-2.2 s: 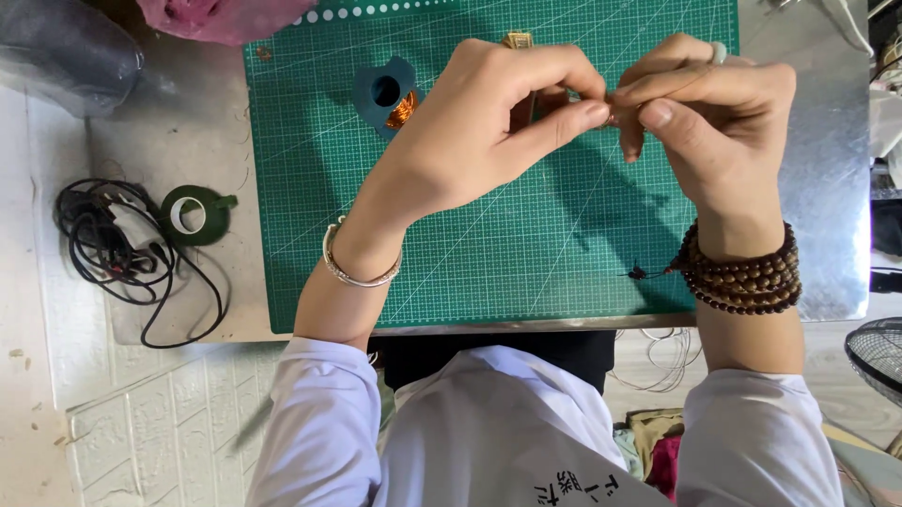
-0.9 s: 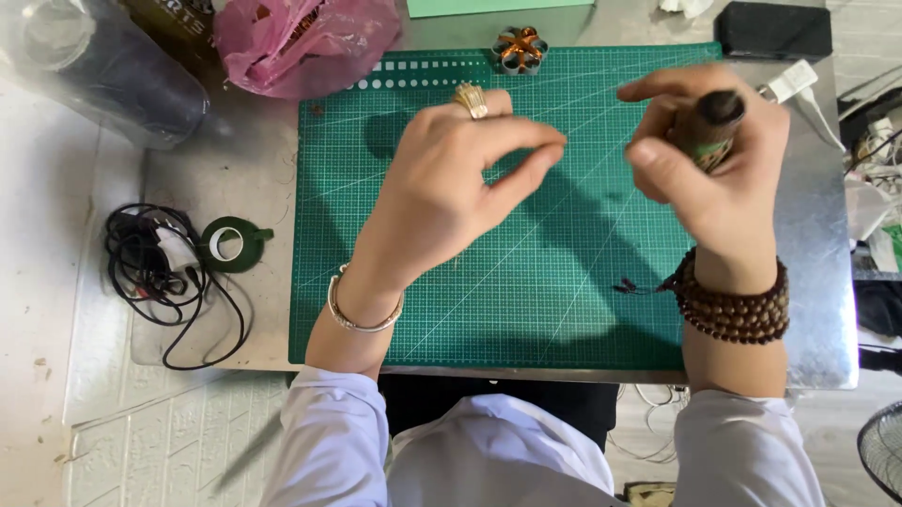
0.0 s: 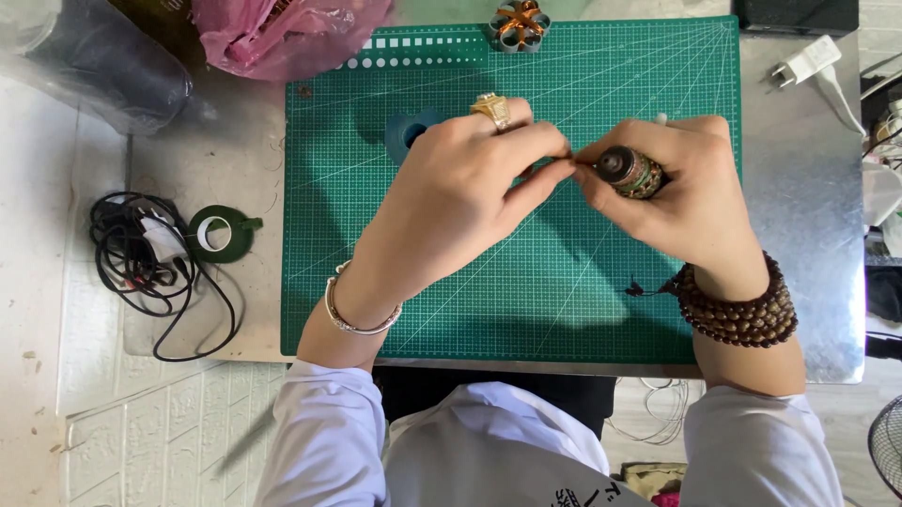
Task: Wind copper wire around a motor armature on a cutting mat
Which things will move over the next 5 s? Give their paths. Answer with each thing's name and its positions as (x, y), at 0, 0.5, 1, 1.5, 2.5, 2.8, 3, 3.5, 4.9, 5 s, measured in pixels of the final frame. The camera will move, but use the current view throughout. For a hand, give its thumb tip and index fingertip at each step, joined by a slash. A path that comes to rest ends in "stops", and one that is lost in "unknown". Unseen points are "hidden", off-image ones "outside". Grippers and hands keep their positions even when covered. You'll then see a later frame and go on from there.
motor armature: (633, 173) (625, 157) (616, 162) (617, 171) (617, 174) (617, 174) (617, 175) (617, 178) (615, 189) (614, 188)
thin copper wire strand: (575, 159) (557, 147) (561, 147) (583, 164) (578, 165) (578, 167) (579, 168) (587, 169) (584, 185) (585, 186)
left hand: (567, 165)/(547, 165) (550, 146)/(540, 148) (549, 145)/(547, 146) (575, 155)/(572, 154) (579, 153)/(576, 153) (579, 153)/(576, 157) (582, 156)/(578, 156) (584, 160)/(578, 156) (585, 176)/(571, 182) (584, 177)/(572, 182)
right hand: (574, 168)/(587, 171) (569, 179)/(612, 135) (575, 183)/(575, 147) (581, 189)/(599, 197) (583, 194)/(594, 199) (584, 194)/(593, 197) (584, 196)/(597, 200) (589, 194)/(592, 200) (592, 199)/(599, 226) (593, 197)/(602, 228)

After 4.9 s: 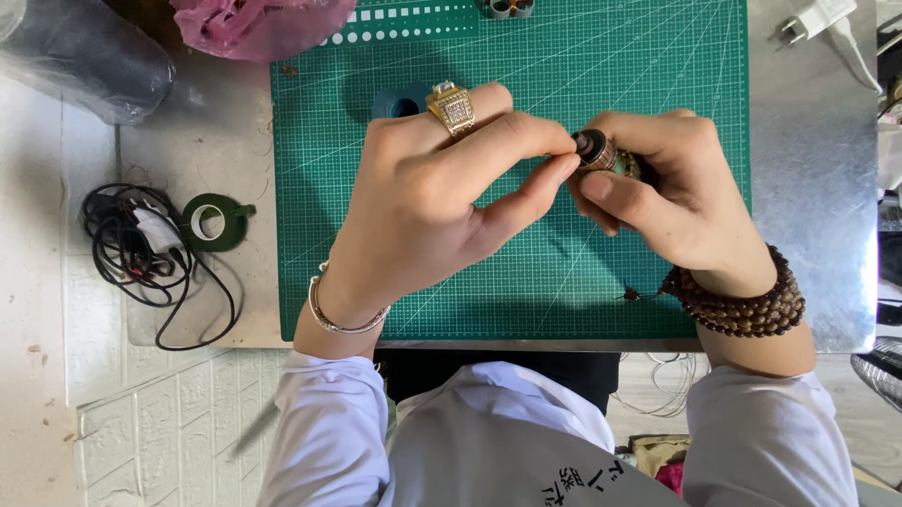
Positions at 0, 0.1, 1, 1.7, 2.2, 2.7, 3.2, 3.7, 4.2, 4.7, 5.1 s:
motor armature: (609, 159) (609, 159) (611, 158) (617, 150) (620, 149) (610, 152) (608, 135) (616, 137) (615, 142) (609, 137) (624, 147)
thin copper wire strand: (571, 155) (572, 156) (584, 159) (593, 155) (587, 154) (562, 154) (561, 133) (584, 136) (588, 136) (583, 146) (587, 147)
left hand: (570, 145)/(557, 152) (570, 146)/(559, 153) (571, 134)/(576, 153) (588, 138)/(579, 144) (583, 136)/(570, 152) (584, 139)/(551, 151) (587, 135)/(557, 136) (586, 129)/(577, 136) (587, 123)/(575, 133) (591, 130)/(578, 140) (595, 146)/(581, 147)
right hand: (583, 171)/(592, 200) (584, 169)/(596, 201) (584, 176)/(596, 201) (594, 165)/(608, 202) (591, 170)/(611, 195) (577, 165)/(569, 165) (582, 147)/(584, 172) (600, 146)/(611, 181) (595, 146)/(615, 189) (587, 126)/(603, 176) (619, 133)/(608, 178)

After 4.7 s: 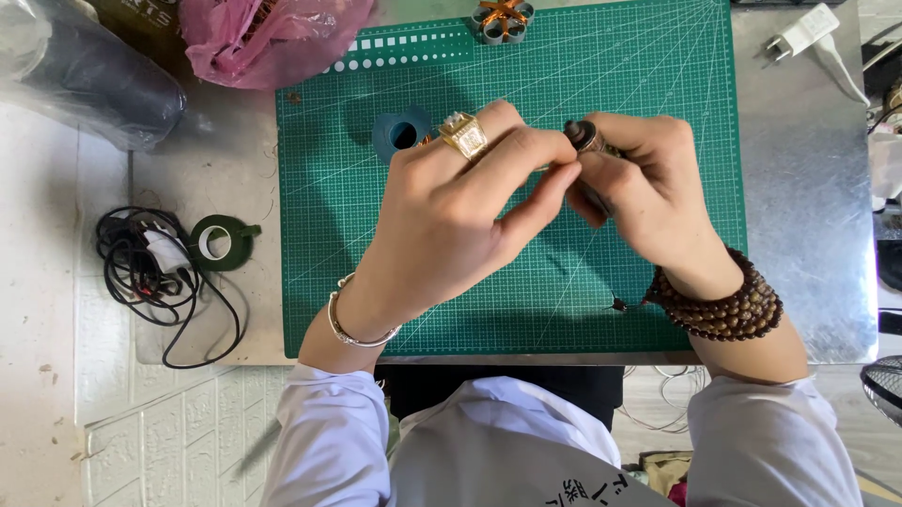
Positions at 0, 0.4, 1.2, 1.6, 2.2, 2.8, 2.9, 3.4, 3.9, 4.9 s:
motor armature: (593, 155) (608, 165) (611, 178) (611, 179) (607, 179) (613, 185) (602, 194) (566, 183) (577, 176) (620, 122)
thin copper wire strand: (564, 165) (567, 166) (542, 151) (540, 153) (566, 155) (569, 154) (564, 162) (560, 147) (575, 142) (586, 142)
left hand: (571, 150)/(560, 160) (575, 165)/(563, 166) (570, 145)/(558, 154) (570, 148)/(553, 158) (586, 150)/(573, 156) (572, 159)/(559, 167) (565, 163)/(551, 168) (556, 145)/(536, 151) (572, 144)/(550, 154) (583, 153)/(562, 161)
right hand: (571, 145)/(590, 192) (602, 151)/(594, 194) (622, 149)/(580, 200) (626, 154)/(582, 203) (619, 154)/(585, 204) (594, 177)/(571, 208) (583, 197)/(572, 219) (559, 188)/(586, 196) (543, 172)/(593, 170) (607, 128)/(638, 166)

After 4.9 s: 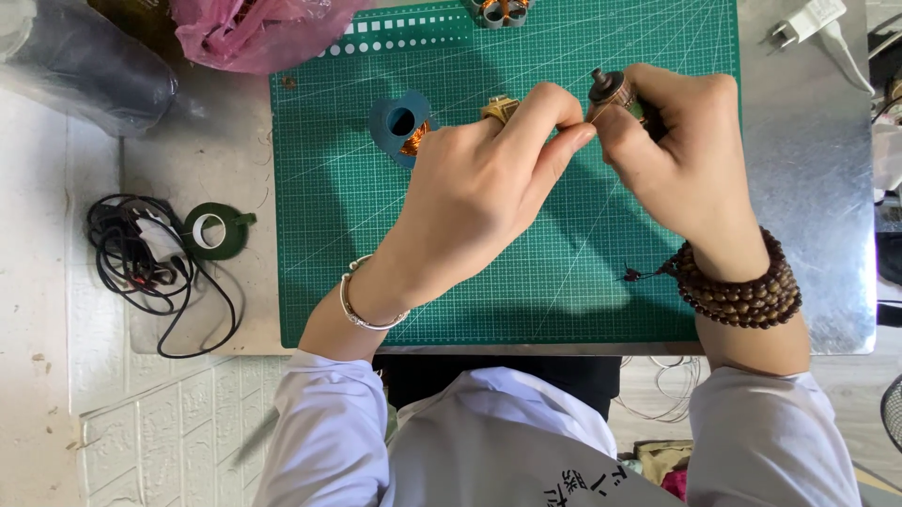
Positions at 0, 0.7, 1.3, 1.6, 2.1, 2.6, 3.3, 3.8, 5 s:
motor armature: (623, 104) (621, 141) (621, 140) (617, 137) (615, 142) (591, 137) (608, 148) (619, 152) (585, 124)
thin copper wire strand: (589, 123) (583, 119) (586, 109) (583, 102) (589, 106) (584, 103) (600, 125) (598, 124) (567, 109)
left hand: (585, 133)/(564, 143) (578, 130)/(561, 138) (584, 116)/(562, 127) (580, 112)/(562, 116) (585, 112)/(574, 111) (578, 108)/(576, 95) (584, 128)/(592, 105) (586, 134)/(587, 123) (567, 116)/(546, 129)
right hand: (609, 111)/(641, 150) (611, 118)/(609, 158) (601, 127)/(597, 130) (590, 128)/(595, 133) (596, 138)/(606, 98) (591, 124)/(575, 103) (605, 124)/(599, 117) (628, 126)/(621, 120) (601, 113)/(566, 94)

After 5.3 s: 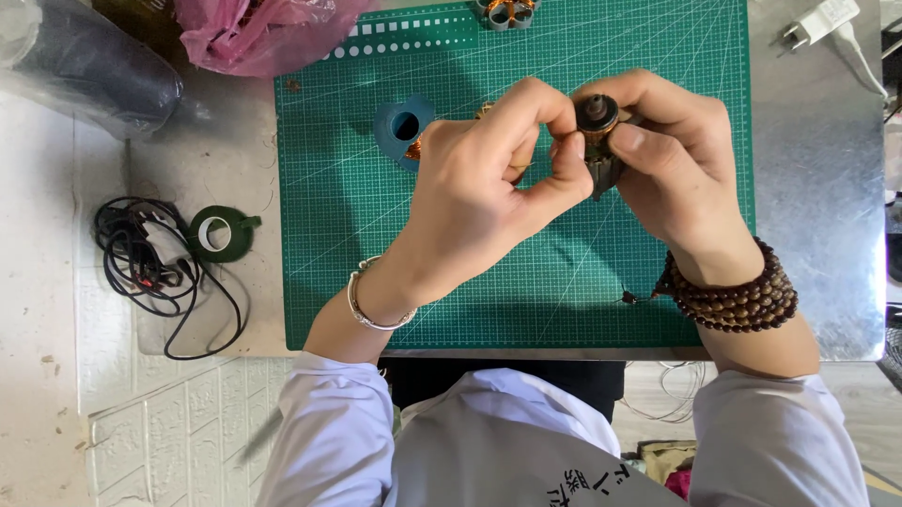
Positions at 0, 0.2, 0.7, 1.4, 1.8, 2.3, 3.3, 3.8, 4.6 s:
motor armature: (599, 145) (605, 150) (609, 154) (613, 162) (613, 154) (593, 131) (611, 159) (614, 164) (604, 147)
thin copper wire strand: (578, 132) (584, 136) (586, 140) (589, 148) (583, 138) (563, 120) (579, 122) (581, 129) (572, 108)
left hand: (575, 139)/(556, 152) (579, 146)/(563, 154) (582, 146)/(562, 159) (585, 150)/(567, 164) (579, 142)/(560, 154) (563, 122)/(541, 138) (577, 130)/(548, 144) (578, 136)/(553, 151) (571, 117)/(552, 134)
right hand: (621, 128)/(582, 120) (621, 142)/(584, 129) (625, 140)/(583, 129) (613, 151)/(582, 144) (582, 171)/(622, 111) (572, 170)/(597, 99) (622, 140)/(610, 129) (626, 151)/(615, 132) (601, 138)/(607, 110)

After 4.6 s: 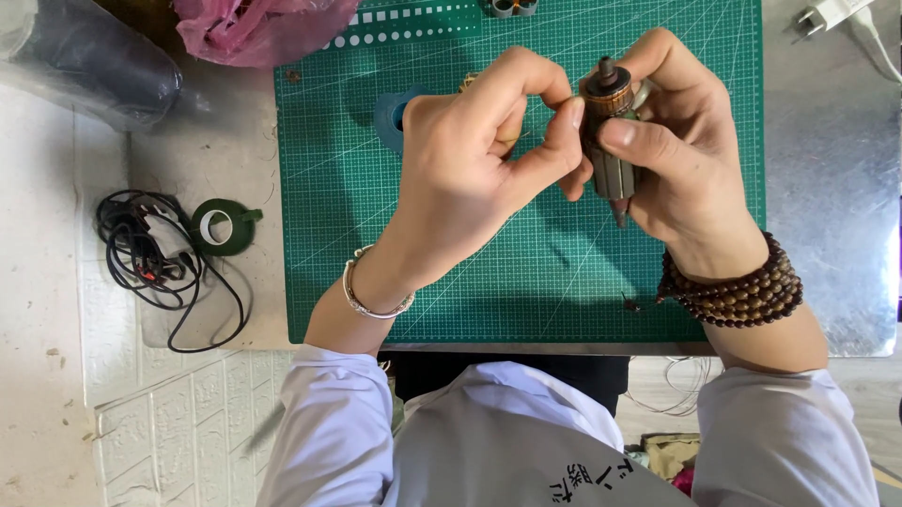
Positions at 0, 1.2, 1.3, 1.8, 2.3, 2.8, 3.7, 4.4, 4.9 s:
motor armature: (612, 138) (626, 160) (628, 160) (636, 164) (642, 160) (656, 191) (638, 131) (644, 151) (643, 133)
thin copper wire strand: (578, 97) (603, 134) (605, 134) (611, 139) (614, 132) (639, 174) (617, 108) (627, 118) (623, 92)
left hand: (577, 107)/(557, 125) (597, 139)/(574, 152) (597, 140)/(578, 152) (604, 144)/(585, 156) (609, 143)/(585, 150) (627, 180)/(656, 84) (605, 118)/(598, 103) (613, 129)/(605, 124) (611, 105)/(611, 98)
right hand: (608, 129)/(615, 99) (638, 147)/(625, 135) (636, 148)/(627, 139) (637, 157)/(635, 141) (636, 152)/(631, 110) (685, 181)/(624, 158) (654, 116)/(610, 133) (667, 145)/(624, 161) (652, 105)/(629, 101)

